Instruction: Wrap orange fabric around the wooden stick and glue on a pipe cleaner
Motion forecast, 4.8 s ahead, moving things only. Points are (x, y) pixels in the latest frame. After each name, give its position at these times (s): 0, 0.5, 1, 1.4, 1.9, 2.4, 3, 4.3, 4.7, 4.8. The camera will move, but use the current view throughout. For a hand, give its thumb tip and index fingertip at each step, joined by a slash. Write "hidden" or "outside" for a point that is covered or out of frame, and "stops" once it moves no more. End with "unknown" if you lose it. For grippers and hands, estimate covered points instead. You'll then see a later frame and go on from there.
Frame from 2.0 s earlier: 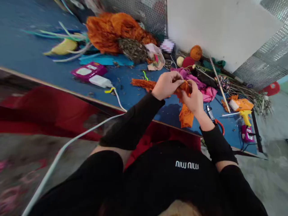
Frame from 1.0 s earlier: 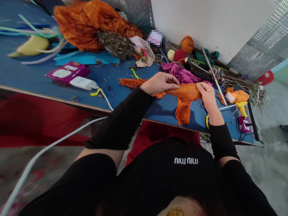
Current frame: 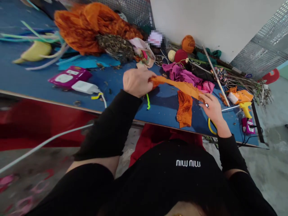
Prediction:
long orange patterned fabric strip: (176, 85) (167, 96) (169, 95) (168, 97) (167, 99) (166, 100) (160, 92) (175, 59) (182, 55) (190, 48)
scissors with yellow and red handles: (211, 124) (212, 117) (221, 125) (190, 119) (180, 113) (180, 108) (208, 111) (212, 116) stops
left hand: (152, 80)/(157, 77) (167, 96)/(165, 92) (167, 97)/(165, 97) (169, 97)/(165, 98) (170, 97)/(167, 100) (171, 99)/(167, 101) (160, 79)/(157, 82) (142, 11)/(139, 6) (149, 11)/(147, 16) (148, 9)/(147, 15)
right hand: (201, 102)/(199, 96) (217, 125)/(218, 117) (218, 128)/(215, 119) (195, 113)/(183, 118) (176, 101)/(172, 111) (179, 98)/(173, 107) (202, 115)/(207, 107) (193, 63)/(195, 62) (209, 55)/(210, 56) (220, 51)/(220, 50)

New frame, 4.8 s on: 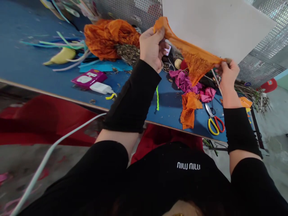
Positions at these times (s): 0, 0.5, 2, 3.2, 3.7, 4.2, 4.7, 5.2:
long orange patterned fabric strip: (194, 59) (190, 102) (193, 107) (194, 108) (196, 102) stops
tiny orange fabric scrap: hidden hidden hidden hidden (171, 117) (190, 103) (221, 108) (236, 99)
scissors with yellow and red handles: (213, 121) (213, 121) (204, 135) (194, 130) (198, 123) (214, 122) (217, 123) (217, 123)
left hand: (163, 29)/(161, 33) (170, 105)/(166, 106) (178, 118)/(174, 119) (181, 119)/(179, 118) (176, 117)/(174, 116) (199, 102)/(194, 105) (218, 113)/(214, 110) unknown
right hand: (221, 62)/(221, 62) (208, 113)/(205, 113) (207, 147)/(197, 133) (195, 125)/(185, 131) (198, 123)/(186, 122) (214, 125)/(217, 121) (224, 106)/(220, 103) (240, 97)/(238, 96)

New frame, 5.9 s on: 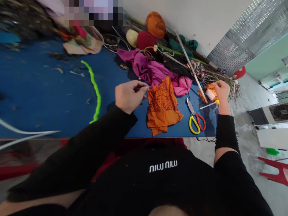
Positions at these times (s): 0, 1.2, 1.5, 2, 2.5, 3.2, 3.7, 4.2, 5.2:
long orange patterned fabric strip: (164, 103) (162, 105) (164, 105) (149, 123) (147, 111) (130, 103) (129, 107) (129, 107) (124, 106)
crinkled orange fabric piece: (158, 128) (158, 128) (158, 128) (158, 128) (158, 128) (158, 128) (158, 128) (158, 128) (167, 103)
small orange fabric piece: hidden hidden hidden hidden hidden (165, 95) (160, 96) (170, 103) (170, 103)
left hand: (145, 88)/(147, 89) (157, 99)/(152, 98) (132, 83)/(131, 82) (169, 103)/(164, 86) (148, 83)/(146, 85) (111, 91)/(119, 94) (130, 114)/(138, 104) (140, 136)/(138, 109) (144, 130)/(146, 114)
right hand: (213, 85)/(212, 84) (174, 108)/(178, 106) (183, 102)/(185, 103) (157, 93)/(161, 92) (177, 103)/(180, 102) (134, 124)/(131, 124) (162, 104)/(161, 98) unknown

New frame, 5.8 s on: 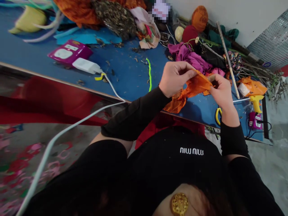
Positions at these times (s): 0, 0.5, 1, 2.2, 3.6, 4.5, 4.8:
crinkled orange fabric piece: (197, 85) (203, 72) (193, 62) (174, 60) (179, 86) (177, 89) (176, 89)
left hand: (199, 70)/(194, 75) (190, 56)/(182, 61) (172, 46)/(172, 55) (166, 47)/(164, 55) (177, 78)/(176, 79) (167, 82)/(168, 74) (164, 82)/(167, 73)
right hand: (202, 82)/(206, 84) (226, 71)/(223, 71) (218, 64)/(217, 69) (209, 64)/(210, 52) (190, 73)/(184, 74) (190, 88)/(195, 79) (189, 90)/(196, 79)

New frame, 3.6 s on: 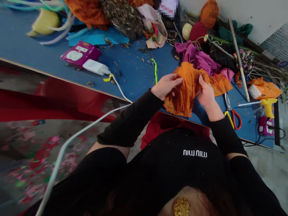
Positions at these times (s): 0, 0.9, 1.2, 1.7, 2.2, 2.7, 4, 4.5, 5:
left hand: (184, 79)/(182, 80) (174, 82)/(175, 74) (170, 82)/(173, 74) (169, 83)/(172, 77) (170, 105)/(168, 102) (184, 94)/(190, 87) (189, 105)/(184, 79) (186, 106)/(184, 78) (183, 115)/(180, 87)
right hand: (198, 74)/(191, 75) (196, 89)/(202, 79) (195, 91)/(203, 79) (195, 88)/(206, 77) (180, 113)/(179, 101) (181, 112)/(179, 101) (179, 94)/(191, 76) (175, 108)/(184, 88) (176, 107)/(184, 87)

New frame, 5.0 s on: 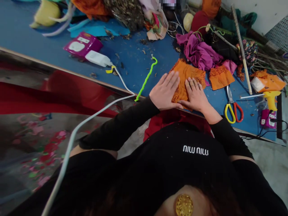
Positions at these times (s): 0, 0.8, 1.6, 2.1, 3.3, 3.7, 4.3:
small orange fabric piece: (221, 77) (221, 77) (221, 76) (211, 83) (202, 102) (215, 98) (215, 98)
long wooden stick: (242, 50) (242, 50) (242, 50) (242, 50) (242, 50) (239, 48) (222, 41)
left hand: (184, 108)/(181, 80) (172, 102)/(171, 92) (181, 110)/(182, 102) (200, 93)/(195, 73) (183, 96)/(182, 92) (178, 103)/(180, 95) (171, 93)/(171, 86)

